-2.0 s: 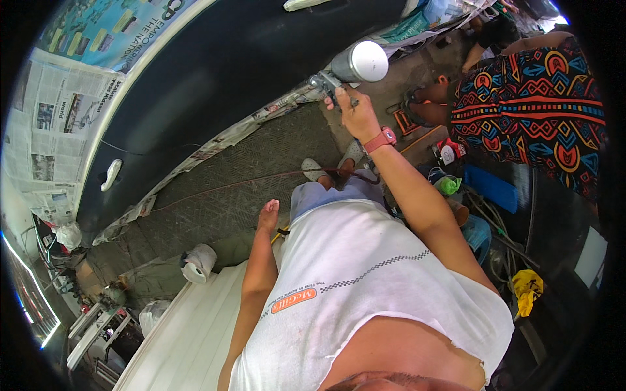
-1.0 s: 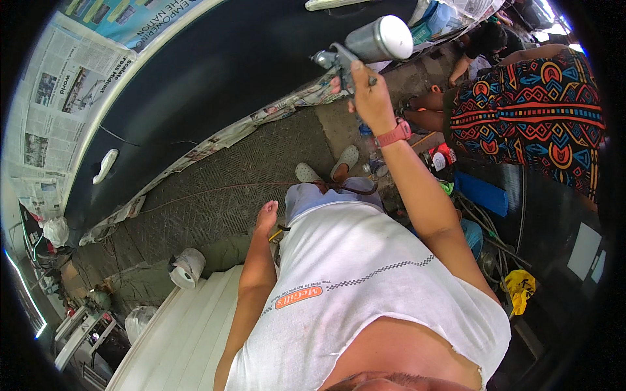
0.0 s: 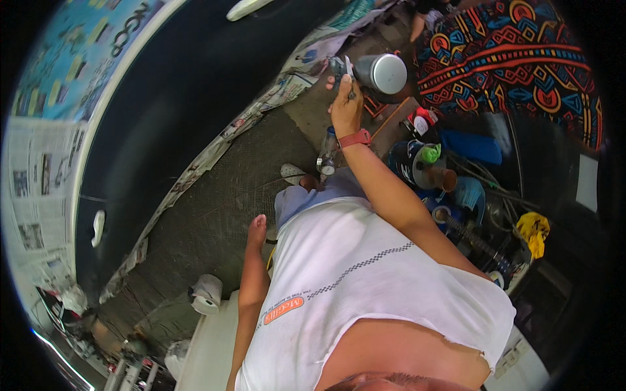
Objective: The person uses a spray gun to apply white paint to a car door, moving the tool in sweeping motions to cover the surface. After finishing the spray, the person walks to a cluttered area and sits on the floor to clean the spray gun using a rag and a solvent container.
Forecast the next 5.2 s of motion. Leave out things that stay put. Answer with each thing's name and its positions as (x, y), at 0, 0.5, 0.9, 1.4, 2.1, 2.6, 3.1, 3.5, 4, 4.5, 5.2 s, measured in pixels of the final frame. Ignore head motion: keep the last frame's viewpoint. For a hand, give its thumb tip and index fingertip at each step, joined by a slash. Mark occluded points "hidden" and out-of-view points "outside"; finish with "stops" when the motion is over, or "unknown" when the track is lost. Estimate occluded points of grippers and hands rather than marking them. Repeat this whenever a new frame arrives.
silver spray gun with paint cup: (360, 76) (406, 119) (401, 105) (401, 103) (396, 102) (321, 65) (298, 29) (298, 18) outside (326, 42) (371, 39)
red air hose: (256, 190) (274, 169) (274, 161) (275, 161) (267, 162) (256, 152) (244, 170) (235, 192) (237, 198) (246, 192) (253, 174)
left hand: (263, 214)/(261, 214) (244, 231)/(239, 230) (260, 206)/(252, 203) (261, 210)/(253, 207) (264, 209)/(255, 207) (273, 196)/(265, 196) (280, 200)/(273, 204) (273, 196)/(267, 198) (257, 214)/(257, 215) (254, 220)/(255, 221) (267, 214)/(265, 217)
right hand: (348, 78)/(341, 75) (399, 107)/(392, 109) (396, 99)/(384, 101) (396, 95)/(387, 96) (392, 96)/(382, 97) (320, 80)/(309, 70) (295, 46)/(284, 46) (297, 32)/(286, 47) outside/(355, 9) (318, 60)/(311, 62) (362, 46)/(351, 53)

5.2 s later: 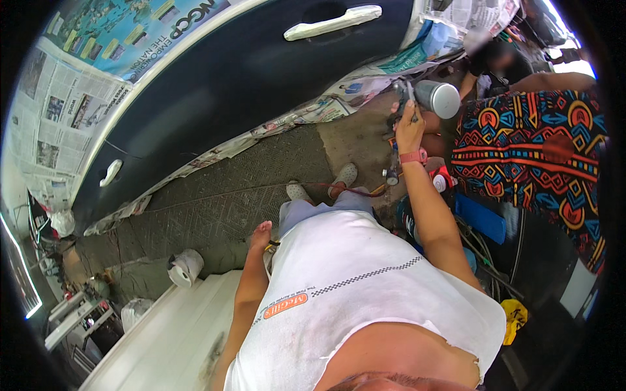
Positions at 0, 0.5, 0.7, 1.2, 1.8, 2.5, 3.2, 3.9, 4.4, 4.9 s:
silver spray gun with paint cup: (420, 97) (309, 113) (265, 118) (173, 158) (180, 141) (175, 166) (251, 146) (195, 223) (145, 263) (120, 278)
red air hose: (269, 186) (218, 196) (195, 212) (152, 234) (156, 228) (155, 234) (141, 249) (134, 258) (128, 249) (124, 242)
left hand: (269, 222)/(267, 223) (273, 218)/(267, 217) (271, 221)/(268, 219) (230, 241)/(233, 241) (238, 238)/(242, 239) (227, 242)/(229, 241) (230, 238)/(230, 236) (204, 237)/(211, 220) (147, 267)/(152, 262) (125, 277)/(127, 274)
right hand: (409, 101)/(397, 104) (306, 134)/(299, 118) (261, 138)/(257, 126) (170, 173)/(176, 169) (177, 154)/(185, 151) (174, 182)/(173, 167) (237, 166)/(243, 147) (207, 244)/(197, 232) (192, 254)/(190, 241) (154, 260)/(154, 252)

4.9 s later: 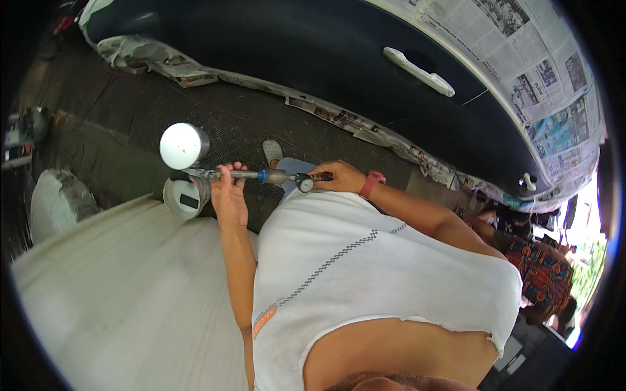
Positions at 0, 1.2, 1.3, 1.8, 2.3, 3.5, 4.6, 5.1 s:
silver spray gun with paint cup: (197, 161) (216, 129) (233, 119) (313, 90) (424, 149) (380, 140) (247, 67) (221, 46)
red air hose: (249, 112) (285, 171) (287, 173) (248, 129) (311, 171) (309, 132) (183, 98) (162, 96)
left hand: (224, 170)/(225, 167) (188, 159)/(219, 148) (187, 163)/(213, 152) (169, 192)/(176, 197) (180, 206)/(180, 212) (204, 219)/(201, 223) (192, 214)/(191, 215) (168, 209)/(171, 213)
right hand: (315, 188)/(310, 175) (202, 152)/(208, 128) (212, 142)/(222, 118) (287, 94)/(297, 83) (408, 140)/(397, 140) (365, 139)/(358, 138) (227, 79)/(240, 66) (204, 57)/(209, 60)

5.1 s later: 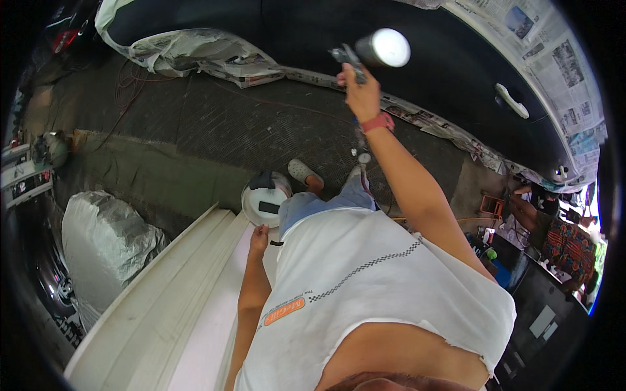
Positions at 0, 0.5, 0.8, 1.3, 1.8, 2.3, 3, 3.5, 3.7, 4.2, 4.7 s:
silver spray gun with paint cup: (364, 57) (396, 64) (352, 36) (465, 89) (473, 134) (369, 90) (299, 67) (404, 119) (421, 129) (413, 120) (427, 131)
red air hose: (284, 106) (284, 101) (273, 98) (342, 113) (359, 111) (305, 93) (260, 78) (341, 98) (357, 105) (377, 109) (382, 111)
left hand: (266, 224)/(265, 226) (264, 184)/(264, 186) (258, 197)/(256, 198) (265, 198)/(264, 201) (268, 184)/(264, 187) (269, 207)/(263, 207) (248, 244)/(244, 245) (255, 210)/(247, 210) (260, 205)/(252, 204) (271, 206)/(261, 204) (283, 213)/(272, 211)
right hand: (346, 66)/(343, 69) (373, 72)/(370, 77) (330, 48)/(328, 53) (447, 87)/(438, 86) (457, 131)/(448, 130) (355, 100)/(354, 98) (293, 81)/(297, 80) (389, 121)/(398, 112) (406, 128)/(412, 124) (401, 125)/(404, 117) (417, 130)/(418, 128)

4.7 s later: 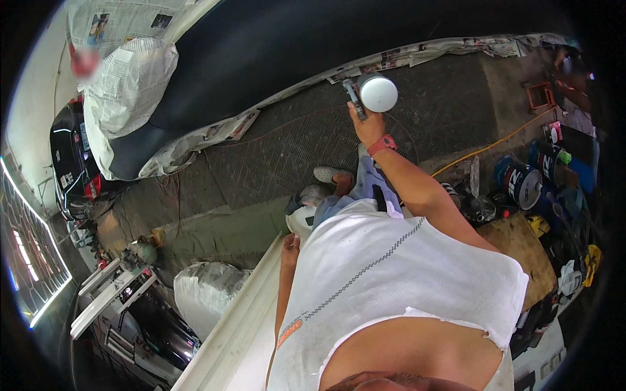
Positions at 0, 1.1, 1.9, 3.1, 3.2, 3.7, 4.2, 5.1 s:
silver spray gun with paint cup: (365, 95) (341, 88) (270, 165) (168, 221) (162, 227) (130, 231) (121, 257) (136, 280)
red air hose: (298, 118) (290, 118) (385, 113) (131, 224) (130, 221) (120, 205) (116, 211) (129, 221)
left hand: (298, 236)/(294, 235) (300, 245)/(294, 243) (284, 181)/(295, 171) (172, 216)/(177, 217) (163, 222)/(168, 223) (131, 229)/(136, 227) (120, 257)/(125, 254) (135, 279)/(138, 277)
right hand: (349, 105)/(355, 99) (336, 104)/(342, 98) (286, 189)/(276, 174) (218, 216)/(217, 201) (215, 212)/(212, 201) (165, 210)/(169, 207) (140, 236)/(146, 236) (144, 231)/(144, 227)

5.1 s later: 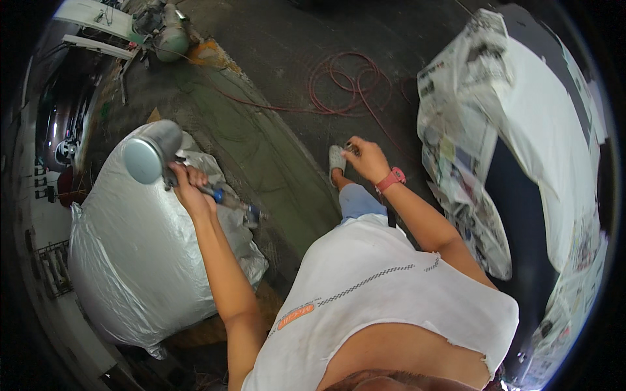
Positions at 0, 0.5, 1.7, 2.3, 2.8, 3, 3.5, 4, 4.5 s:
silver spray gun with paint cup: (170, 167) (210, 84) outside outside outside outside outside outside outside
red air hose: (344, 84) (269, 34) stops
left hand: (171, 164)/(186, 172) (212, 91)/(219, 99) (165, 36)/(167, 43) (155, 43)/(153, 49) (161, 47)/(158, 53) (171, 39)/(165, 48) outside outside outside
right hand: (343, 153)/(349, 147) (262, 59)/(260, 50) outside outside outside outside outside outside outside

